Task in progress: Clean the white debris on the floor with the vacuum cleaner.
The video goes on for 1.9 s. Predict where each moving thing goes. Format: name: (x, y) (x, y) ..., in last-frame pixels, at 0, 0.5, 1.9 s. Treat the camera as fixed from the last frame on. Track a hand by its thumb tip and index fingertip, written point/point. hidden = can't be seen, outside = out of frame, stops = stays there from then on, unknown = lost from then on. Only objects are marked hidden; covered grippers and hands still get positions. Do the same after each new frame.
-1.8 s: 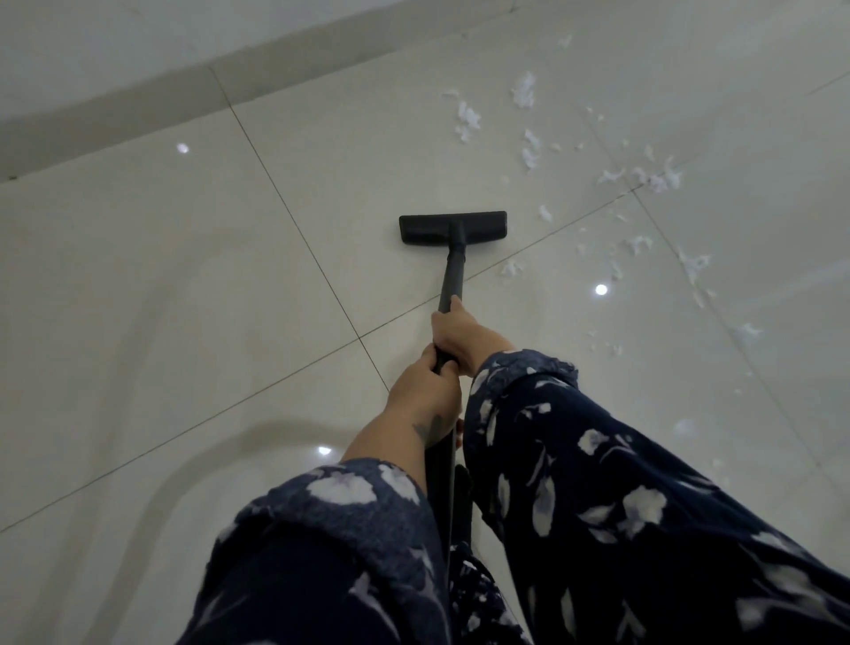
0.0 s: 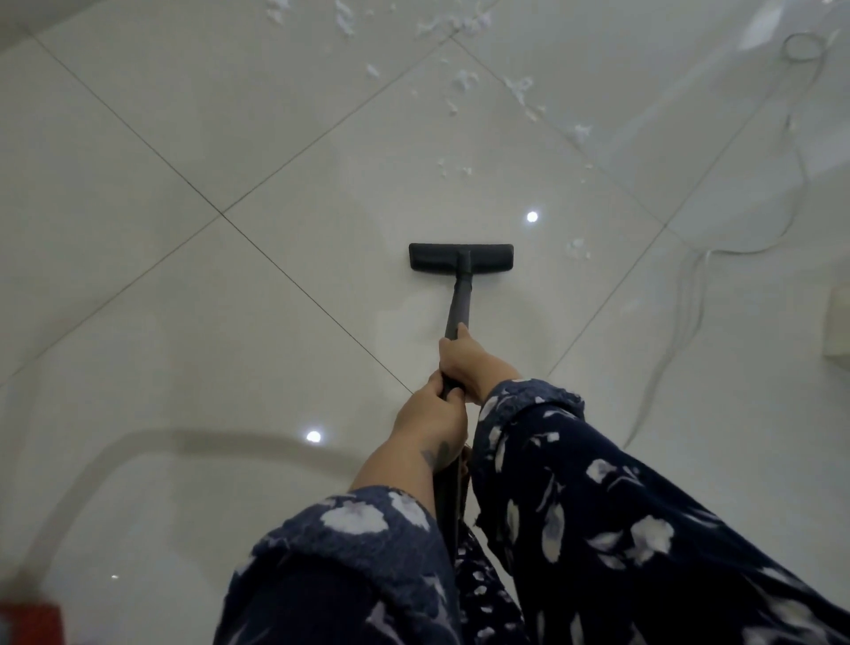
black vacuum wand with floor head and hose: (458, 313) (496, 305) (419, 72)
left hand: (455, 383)/(455, 360) (503, 378)/(497, 358) (433, 111)/(427, 107)
right hand: (445, 346)/(457, 323) (480, 341)/(489, 321) (409, 117)/(419, 105)

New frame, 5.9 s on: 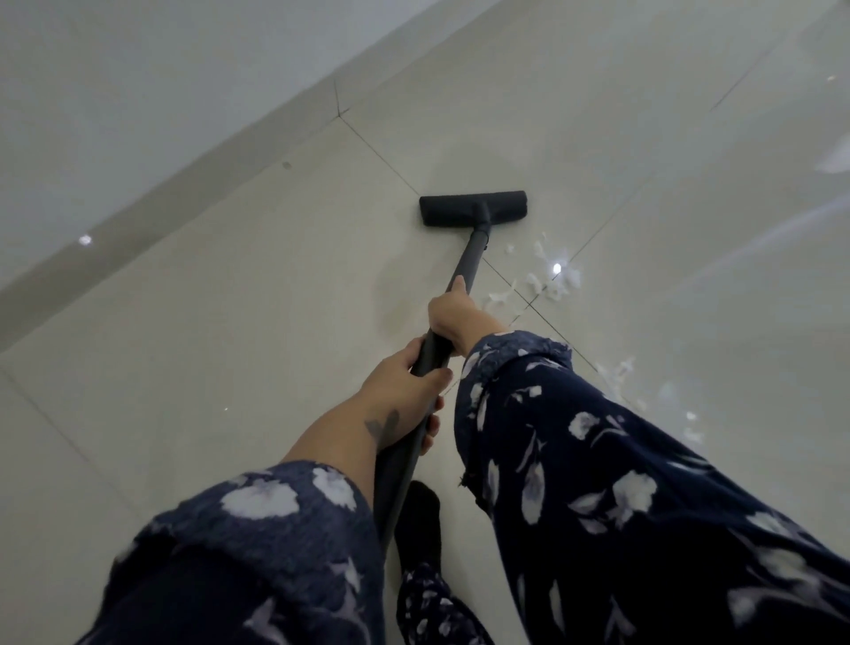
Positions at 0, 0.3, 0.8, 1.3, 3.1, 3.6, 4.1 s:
black vacuum wand with floor head and hose: (464, 275) (496, 354) (549, 436) (626, 507) outside outside outside
left hand: (449, 363)/(452, 346) (483, 463)/(488, 447) (542, 568)/(545, 549) outside/(645, 640) outside outside outside

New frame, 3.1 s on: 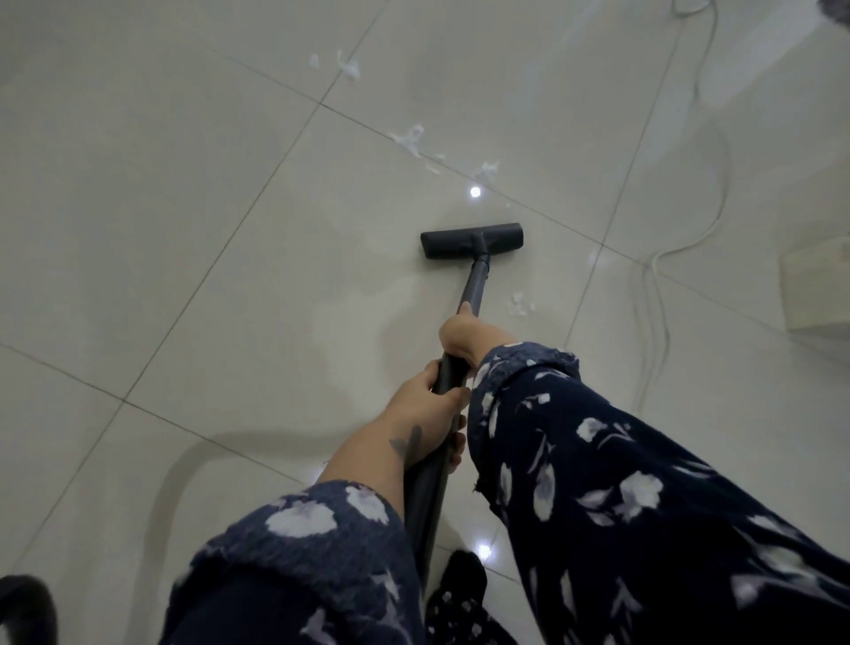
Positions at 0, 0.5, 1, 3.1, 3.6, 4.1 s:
black vacuum wand with floor head and hose: (470, 299) (566, 433) (548, 475) (424, 101) (372, 45) (302, 12)
left hand: (472, 382)/(471, 377) (569, 531)/(566, 511) (565, 610)/(559, 570) (447, 167)/(437, 156) (390, 86)/(386, 83) (307, 45)/(312, 50)

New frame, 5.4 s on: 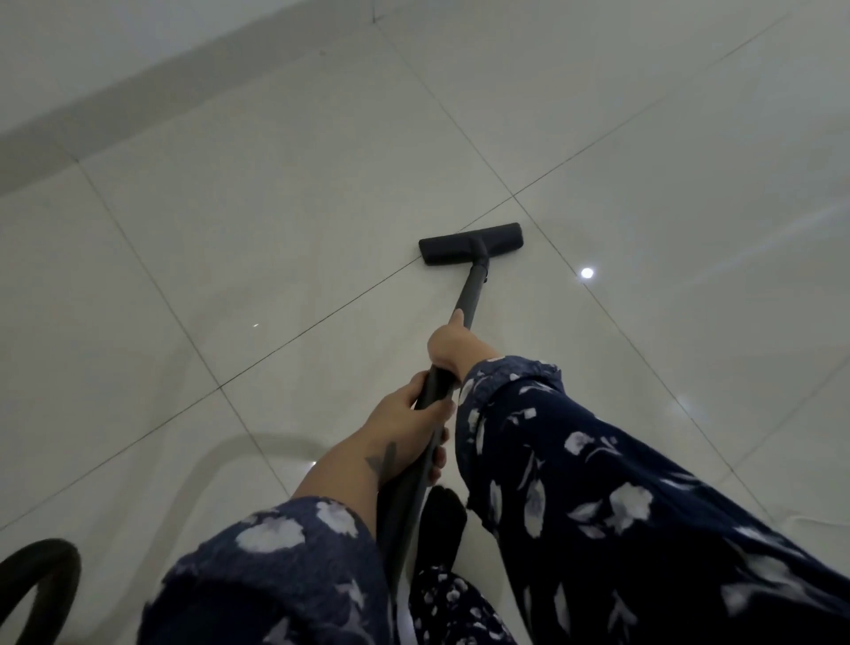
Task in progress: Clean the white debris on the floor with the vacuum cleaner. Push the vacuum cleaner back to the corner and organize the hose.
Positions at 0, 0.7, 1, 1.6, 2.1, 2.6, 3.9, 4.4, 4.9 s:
black vacuum wand with floor head and hose: (466, 306) (297, 573) outside outside outside hidden hidden hidden hidden
left hand: (455, 394)/(457, 387) outside outside outside outside unknown
right hand: (442, 341)/(460, 311) (280, 593)/(323, 527) outside outside outside unknown

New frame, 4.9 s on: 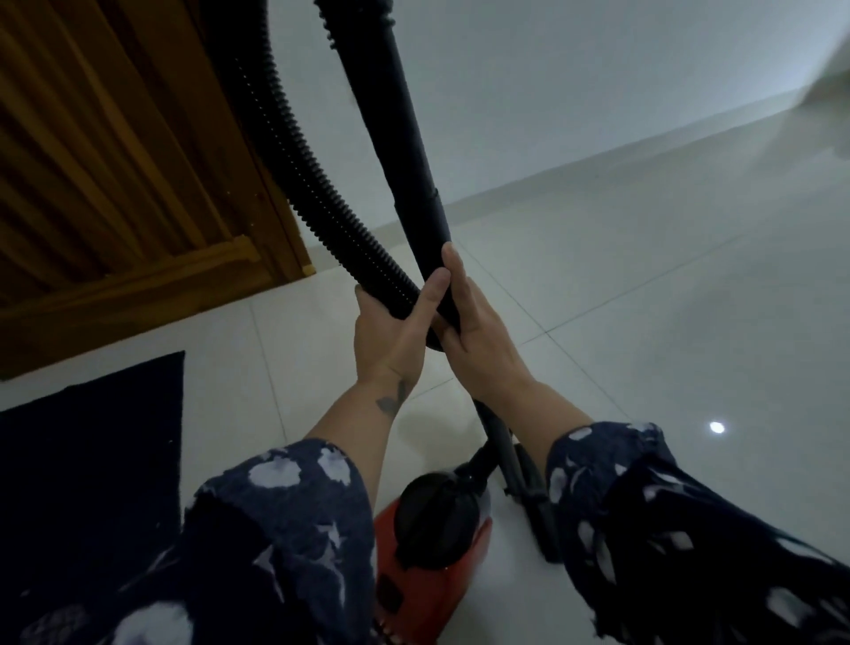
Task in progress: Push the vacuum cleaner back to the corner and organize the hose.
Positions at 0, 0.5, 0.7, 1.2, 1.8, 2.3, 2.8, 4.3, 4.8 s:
black vacuum wand with floor head and hose: (449, 293) (367, 393) (342, 440) (340, 477) (380, 473) (397, 497) (402, 529) (408, 500) (446, 433)
red and black vacuum canister: (428, 552) (428, 552) (428, 552) (428, 552) (428, 552) (428, 552) (428, 552) (442, 550) (446, 558)
left hand: (454, 271)/(400, 262) (362, 379)/(291, 389) (327, 424)/(257, 440) (314, 460)/(263, 479) (409, 533)/(343, 512) (455, 585)/(385, 558) (452, 584)/(388, 561) (442, 530)/(427, 496) (459, 518)/(457, 482)
right hand: (432, 306)/(445, 231) (364, 413)/(366, 350) (332, 460)/(333, 396) (373, 500)/(341, 475) (384, 485)/(355, 481) (404, 504)/(375, 505) (408, 537)/(378, 543) (407, 506)/(380, 506) (444, 438)/(427, 427)

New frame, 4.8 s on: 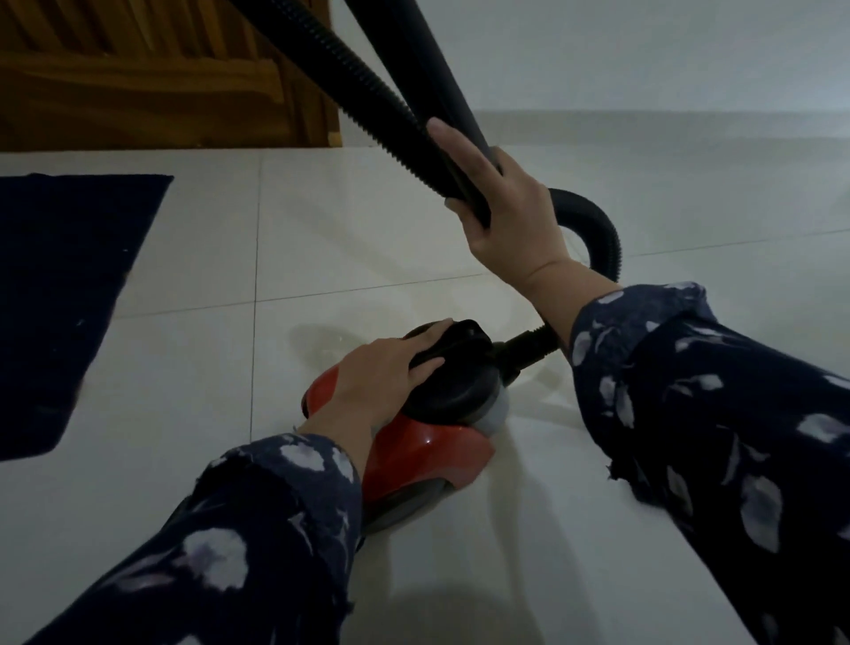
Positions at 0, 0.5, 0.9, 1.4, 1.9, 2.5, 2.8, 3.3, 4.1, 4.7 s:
black vacuum wand with floor head and hose: (465, 166) outside hidden hidden hidden outside outside outside outside outside
red and black vacuum canister: (405, 426) (310, 387) hidden outside outside outside outside outside outside outside
left hand: (441, 352)/(451, 309) (336, 94)/(347, 102) unknown
right hand: (458, 193)/(443, 120) outside unknown

